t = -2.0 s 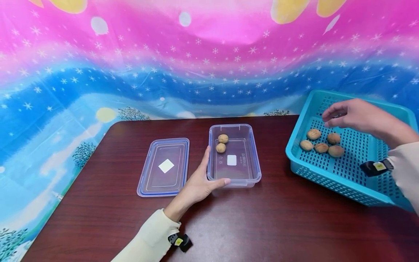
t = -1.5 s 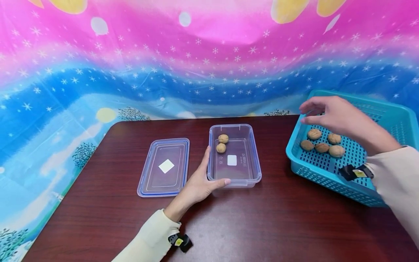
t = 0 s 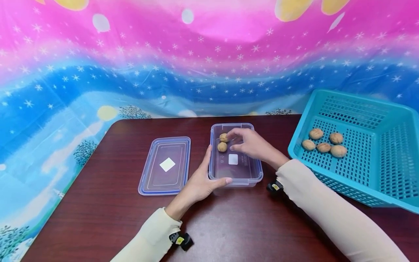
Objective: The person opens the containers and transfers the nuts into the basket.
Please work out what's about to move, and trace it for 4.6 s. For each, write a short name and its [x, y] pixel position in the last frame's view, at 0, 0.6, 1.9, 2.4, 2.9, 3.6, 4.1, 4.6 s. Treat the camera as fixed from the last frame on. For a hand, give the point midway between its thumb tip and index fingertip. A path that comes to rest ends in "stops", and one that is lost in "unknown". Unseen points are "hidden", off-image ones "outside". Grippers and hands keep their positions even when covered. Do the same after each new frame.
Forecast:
light brown walnut: [222, 147] [222, 147] [218, 152] [218, 154] [219, 151] [225, 145] [239, 133] [288, 114]
right hand: [231, 143] [226, 145] [220, 153] [218, 154] [220, 152] [225, 145] [240, 133] [287, 111]

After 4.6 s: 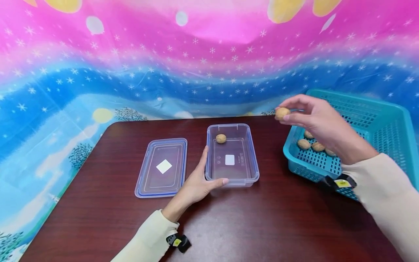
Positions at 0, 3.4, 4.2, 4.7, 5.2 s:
light brown walnut: [282, 114] [333, 130] stops
right hand: [281, 111] [329, 112] [279, 111] [267, 112] [245, 118]

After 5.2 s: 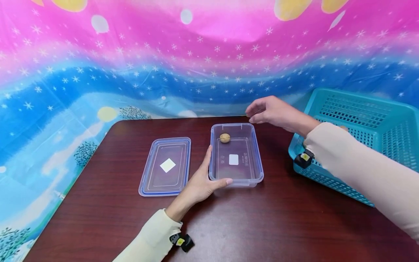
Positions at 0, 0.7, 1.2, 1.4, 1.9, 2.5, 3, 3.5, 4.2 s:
light brown walnut: [225, 138] [225, 138] [223, 139] [221, 140] [219, 143] [219, 145] [223, 141] [233, 122] [311, 114]
right hand: [249, 117] [231, 134] [229, 138] [227, 141] [223, 143] [221, 145] [223, 139] [233, 120] [315, 110]

